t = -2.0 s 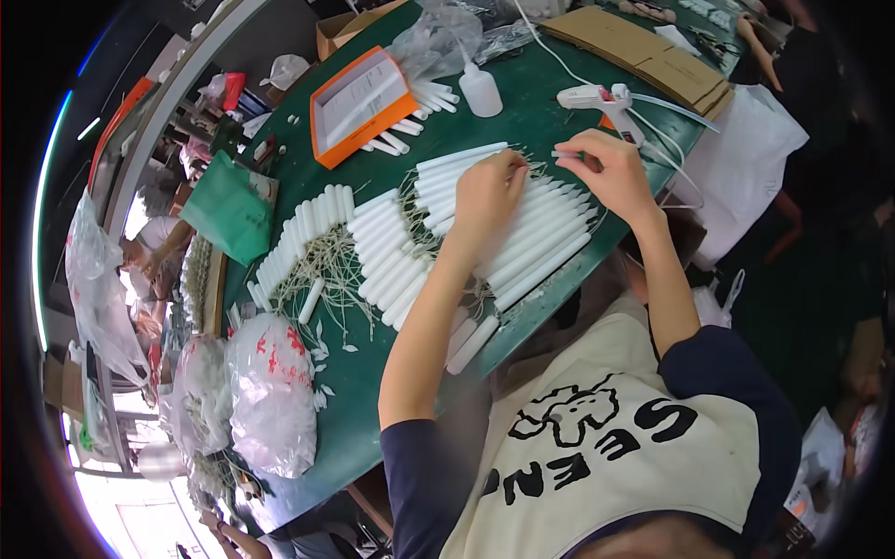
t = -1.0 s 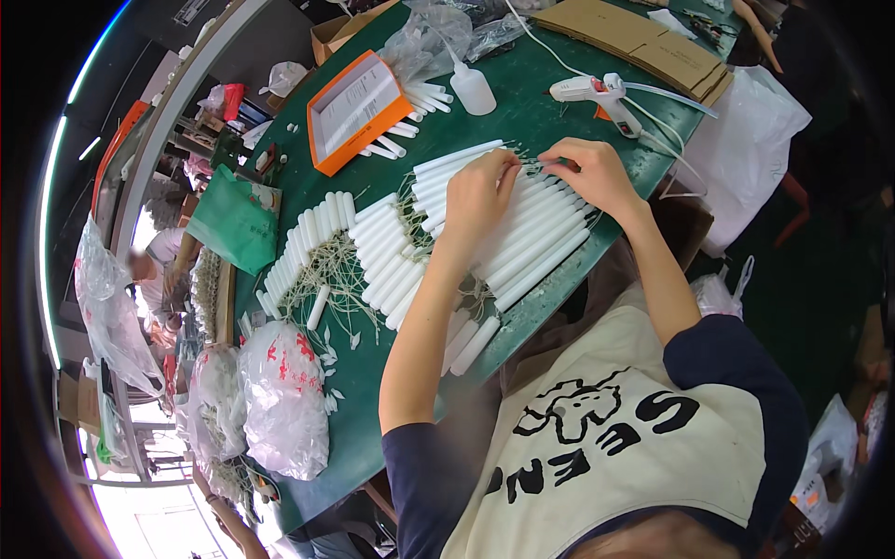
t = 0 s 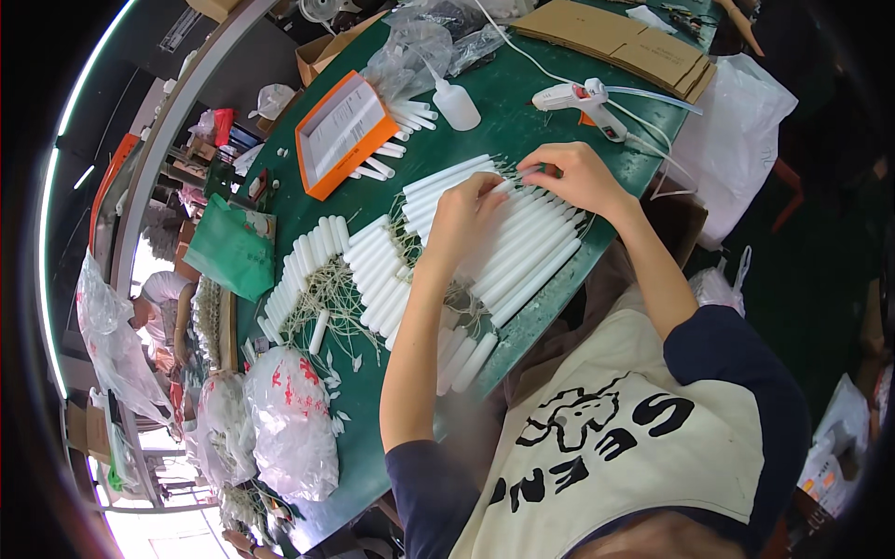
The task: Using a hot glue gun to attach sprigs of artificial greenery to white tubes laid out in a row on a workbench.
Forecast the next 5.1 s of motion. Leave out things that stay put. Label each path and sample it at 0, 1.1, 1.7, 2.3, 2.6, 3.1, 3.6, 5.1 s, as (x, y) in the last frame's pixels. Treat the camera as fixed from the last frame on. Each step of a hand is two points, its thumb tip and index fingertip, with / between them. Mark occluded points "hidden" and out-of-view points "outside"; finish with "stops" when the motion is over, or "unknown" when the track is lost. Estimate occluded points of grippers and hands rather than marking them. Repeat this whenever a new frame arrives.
white hot glue gun: (576, 98) (576, 98) (576, 98) (576, 98) (576, 98) (576, 98) (576, 97) (582, 117)
left hand: (504, 194)/(497, 180) (504, 188)/(508, 180) (514, 195)/(517, 184) (507, 192)/(508, 179) (506, 189)/(507, 177) (512, 190)/(511, 179) (516, 179)/(513, 175) (509, 167)/(503, 166)
right hand: (527, 178)/(526, 165) (526, 178)/(525, 169) (525, 178)/(529, 179) (520, 186)/(525, 178) (509, 172)/(523, 182) (546, 149)/(555, 151) (603, 113)/(626, 103) (588, 133)/(607, 118)

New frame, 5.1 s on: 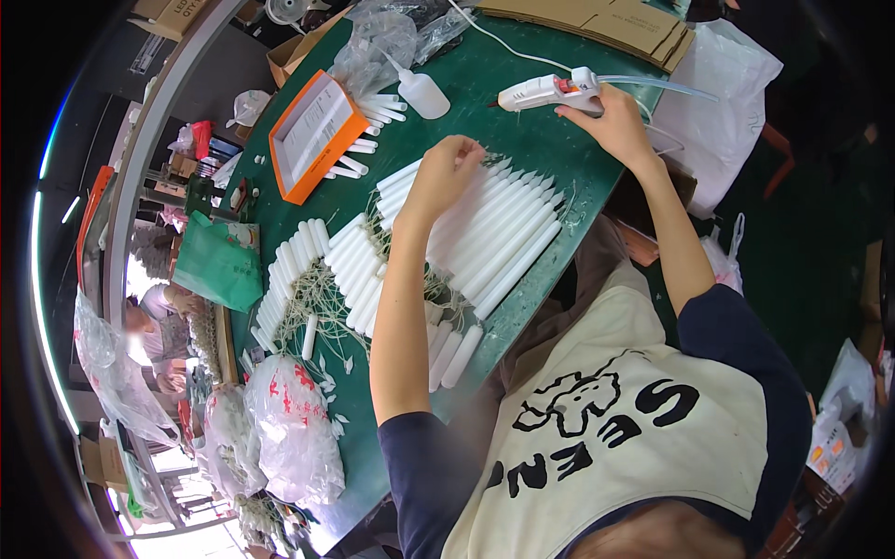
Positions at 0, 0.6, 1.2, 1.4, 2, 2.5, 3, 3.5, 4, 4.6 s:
white hot glue gun: (552, 92) (549, 114) (541, 128) (539, 126) (536, 126) (538, 129) (540, 127) (540, 105) (538, 84) (543, 83)
right hand: (560, 109)/(579, 92) (559, 129)/(568, 107) (545, 144)/(563, 112) (543, 142)/(563, 110) (541, 144)/(560, 110) (543, 145)/(563, 111) (544, 147)/(564, 115) (547, 122)/(567, 105) (552, 109)/(569, 85) (449, 282)/(456, 275)

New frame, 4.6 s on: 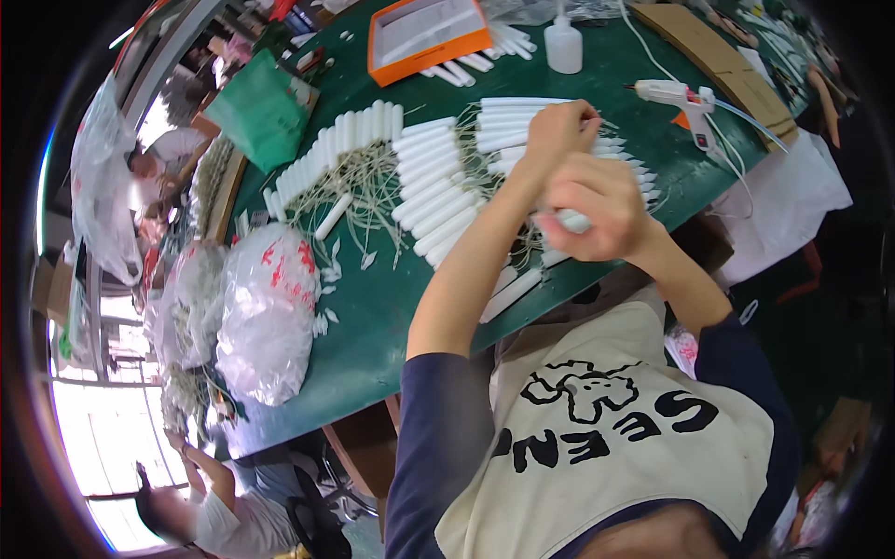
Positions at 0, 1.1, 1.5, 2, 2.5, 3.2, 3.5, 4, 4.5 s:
small white flame-shaped tip: hidden (358, 257) (598, 82) (623, 121) (613, 119) (604, 123) (616, 130) (604, 127) (605, 130)
white candle tube: hidden hidden hidden hidden hidden (564, 130) (567, 127) (582, 127) (592, 131)
left hand: (598, 122)/(591, 118) (605, 123)/(602, 122) (593, 118)/(587, 116) (583, 110)/(578, 107) (583, 111)/(578, 111) (574, 136)/(572, 123) (573, 133)/(571, 121) (587, 132)/(586, 118) (594, 134)/(597, 126)
right hand: (549, 210)/(565, 206) (373, 249)/(353, 241) (596, 87)/(588, 69) (628, 120)/(628, 113) (621, 123)/(621, 114) (613, 131)/(609, 114) (621, 134)/(617, 117) (615, 128)/(614, 118) (607, 127)/(609, 125)

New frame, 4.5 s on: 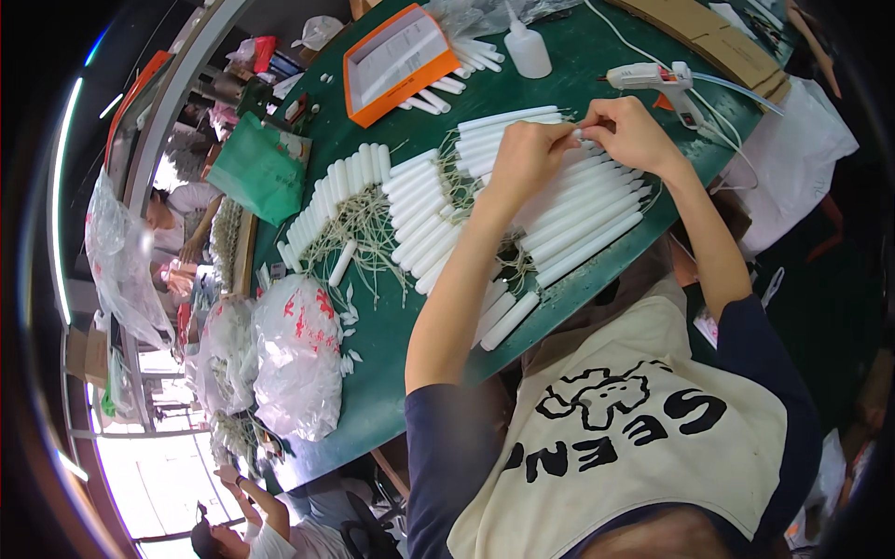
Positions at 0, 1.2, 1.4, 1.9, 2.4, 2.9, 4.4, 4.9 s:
white hot glue gun: (656, 78) (656, 78) (656, 78) (650, 81) (650, 87) (651, 91) (639, 112) (635, 112)
left hand: (573, 140)/(574, 130) (571, 137)/(572, 122) (568, 139)/(569, 124) (565, 132)/(566, 128) (560, 144)/(559, 135) (552, 141)/(549, 128) (557, 122)/(550, 120) (557, 119)/(549, 118)
right hand: (584, 129)/(587, 126) (592, 107)/(604, 118) (630, 100)/(638, 106) (655, 100)/(680, 89) (649, 103)/(670, 94) (652, 106)/(671, 97) (630, 129)/(656, 104) (630, 129)/(653, 111)

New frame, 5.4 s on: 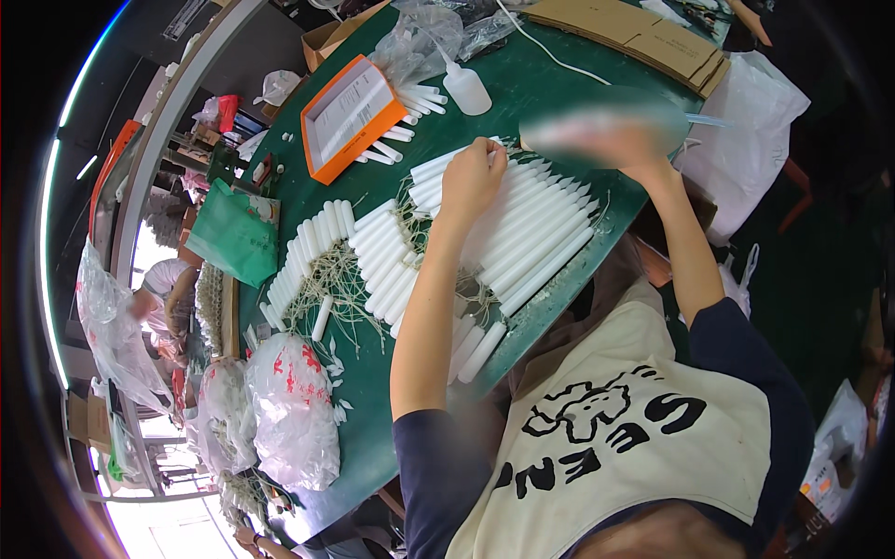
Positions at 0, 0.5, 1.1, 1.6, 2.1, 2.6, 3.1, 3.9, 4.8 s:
white hot glue gun: (573, 130) (569, 131) (568, 134) (567, 133) (569, 130) (573, 122) (577, 103) (574, 94) (574, 94)
right hand: (570, 146)/(591, 125) (570, 147)/(593, 125) (568, 151)/(594, 126) (568, 149)/(592, 126) (571, 147)/(591, 125) (577, 138)/(595, 117) (575, 121)/(589, 103) (615, 117)/(642, 110) (373, 364)/(354, 366)

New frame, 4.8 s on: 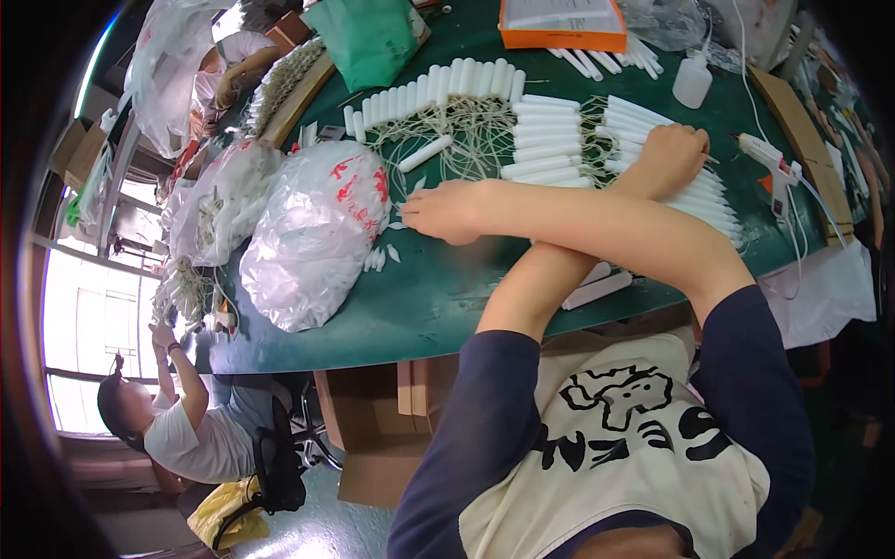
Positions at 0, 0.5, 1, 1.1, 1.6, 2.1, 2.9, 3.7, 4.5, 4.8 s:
small white flame-shaped tip: hidden hidden (594, 140) (694, 133) (717, 162) (712, 159) (709, 156) stops
left hand: (702, 153)/(699, 150) (701, 143)/(699, 139) (692, 151)/(692, 145) (697, 151)/(695, 146) (687, 148)/(683, 141) (686, 148)/(681, 140) (687, 149)/(684, 143) (685, 148)/(681, 141) (682, 158)/(683, 144) (676, 157)/(680, 146)
right hand: (443, 232)/(418, 221) (454, 217)/(446, 222) (606, 150)/(599, 131) (690, 142)/(693, 125) (718, 166)/(725, 161) (715, 164)/(721, 160) (713, 162)/(719, 157) (713, 164)/(718, 159) (704, 164)/(710, 154) (705, 167)/(709, 157)

